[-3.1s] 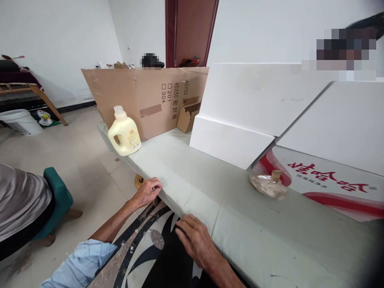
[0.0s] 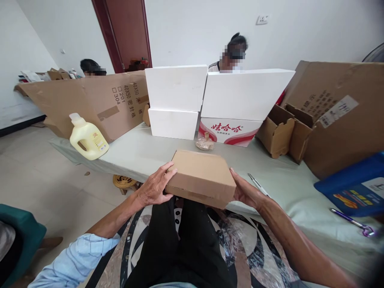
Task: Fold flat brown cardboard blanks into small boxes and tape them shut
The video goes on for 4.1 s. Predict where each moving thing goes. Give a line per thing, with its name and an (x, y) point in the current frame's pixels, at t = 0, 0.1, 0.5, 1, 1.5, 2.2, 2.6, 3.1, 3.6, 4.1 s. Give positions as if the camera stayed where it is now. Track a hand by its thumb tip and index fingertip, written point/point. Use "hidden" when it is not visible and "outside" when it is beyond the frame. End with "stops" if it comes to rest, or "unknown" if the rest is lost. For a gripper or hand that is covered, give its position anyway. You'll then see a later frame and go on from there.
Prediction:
small brown cardboard box: (200, 178) (200, 179) (190, 167) (190, 168) (189, 170) (188, 173) (188, 174) (189, 175) (189, 176) (188, 173)
white utility knife: (259, 186) (259, 186) (259, 186) (264, 188) (214, 177) (208, 174) (208, 174) (207, 171) (229, 168) (250, 165)
left hand: (171, 191)/(178, 168) (173, 194)/(177, 164) (170, 184)/(168, 157) (170, 187)/(172, 165) (171, 190)/(172, 173) (170, 193)/(172, 177) (170, 193)/(172, 178) (170, 194)/(172, 179) (169, 194)/(171, 178) (167, 192)/(169, 176)
right hand: (226, 168)/(211, 178) (225, 170)/(212, 180) (232, 178)/(231, 181) (265, 189)/(264, 194) (218, 180)/(218, 181) (213, 175)/(211, 178) (213, 175)/(212, 175) (211, 171)/(210, 170) unknown

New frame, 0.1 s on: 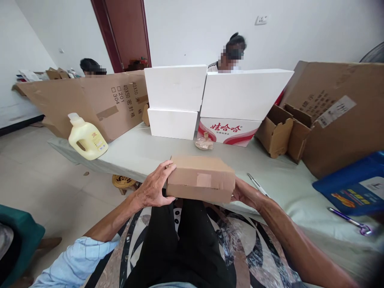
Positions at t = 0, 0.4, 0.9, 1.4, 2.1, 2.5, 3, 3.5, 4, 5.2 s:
small brown cardboard box: (200, 178) (189, 167) (189, 168) (189, 170) (188, 173) (188, 174) (189, 175) (189, 176) (188, 172) (187, 171)
white utility knife: (258, 186) (258, 186) (263, 188) (213, 177) (208, 174) (208, 173) (207, 170) (228, 167) (249, 164) (246, 192)
left hand: (172, 194)/(177, 164) (169, 183)/(168, 157) (170, 186)/(172, 165) (171, 190)/(171, 173) (170, 193)/(171, 177) (169, 193)/(171, 178) (170, 194)/(172, 179) (168, 194)/(170, 178) (167, 192)/(169, 176) (169, 194)/(174, 164)
right hand: (224, 170)/(211, 180) (231, 178)/(230, 181) (264, 188)/(263, 193) (218, 180)/(217, 181) (213, 175)/(211, 178) (213, 175)/(212, 174) (211, 171)/(210, 170) unknown

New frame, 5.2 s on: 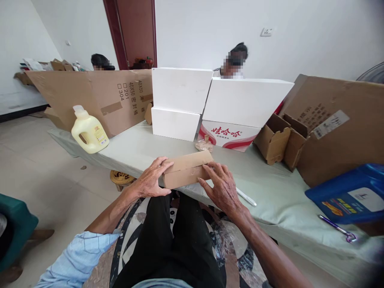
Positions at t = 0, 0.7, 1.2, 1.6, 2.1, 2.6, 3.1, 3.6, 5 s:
small brown cardboard box: (187, 170) (191, 174) (185, 175) (183, 178) (184, 178) (184, 179) (184, 180) (186, 179) (178, 176)
white utility knife: (242, 194) (242, 194) (242, 194) (235, 189) (228, 184) (204, 188) (203, 188) (224, 188) (243, 201)
left hand: (168, 190)/(175, 163) (177, 194)/(180, 166) (169, 195)/(171, 170) (163, 197)/(164, 169) (162, 196)/(167, 168) (162, 197)/(169, 169) (162, 197)/(170, 169) (162, 197)/(168, 169) (159, 194)/(159, 160)
right hand: (200, 176)/(201, 167) (209, 167)/(213, 158) (212, 174)/(212, 171) (238, 191)/(237, 192) (227, 187)/(225, 185) (208, 190)/(206, 191) (209, 190)/(207, 193) (223, 188)/(225, 193) (191, 174)/(189, 173)

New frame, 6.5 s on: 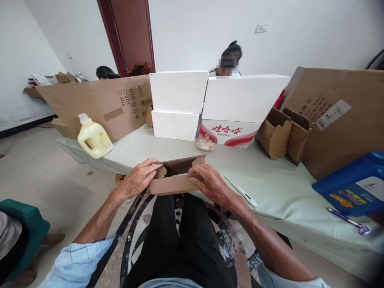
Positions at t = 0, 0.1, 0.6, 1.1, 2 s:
left hand: (155, 171)/(165, 167) (154, 169)/(165, 163) (159, 187)/(166, 179) (155, 186)/(154, 170) (155, 161)/(141, 158)
right hand: (191, 176)/(190, 178) (191, 179)/(191, 182) (187, 188)/(192, 193) (198, 180)/(203, 175) (205, 180)/(207, 183)

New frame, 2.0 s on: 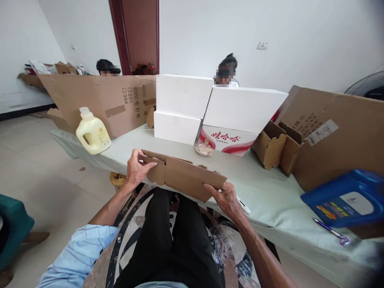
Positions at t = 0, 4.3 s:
left hand: (155, 163)/(142, 158) (165, 215)/(170, 206)
right hand: (204, 184)/(205, 187) (228, 186)/(227, 187)

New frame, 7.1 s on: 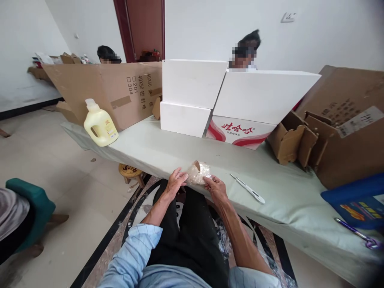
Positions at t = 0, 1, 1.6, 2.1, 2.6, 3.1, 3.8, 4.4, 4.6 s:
clear plastic-wrapped bundle: (197, 174) (183, 208) (180, 211) (175, 206) (178, 205) (173, 201) (156, 197) (170, 201) (172, 203)
strip of brown tape: (197, 166) (187, 205) (198, 211) (202, 212) (195, 215) (199, 212) (181, 207) (208, 220) (199, 222)
left hand: (188, 174)/(182, 167) (182, 211)/(177, 191) (180, 216)/(175, 192) (174, 209)/(167, 188) (176, 209)/(169, 187) (170, 204)/(162, 185) (147, 199)/(145, 183) (165, 202)/(159, 185) (167, 204)/(161, 185)
right hand: (202, 176)/(206, 178) (190, 214)/(197, 198) (205, 208)/(202, 213) (213, 211)/(211, 215) (202, 212)/(199, 217) (204, 209)/(201, 219) (184, 205)/(182, 217) (212, 216)/(205, 225) (207, 217)/(200, 229)

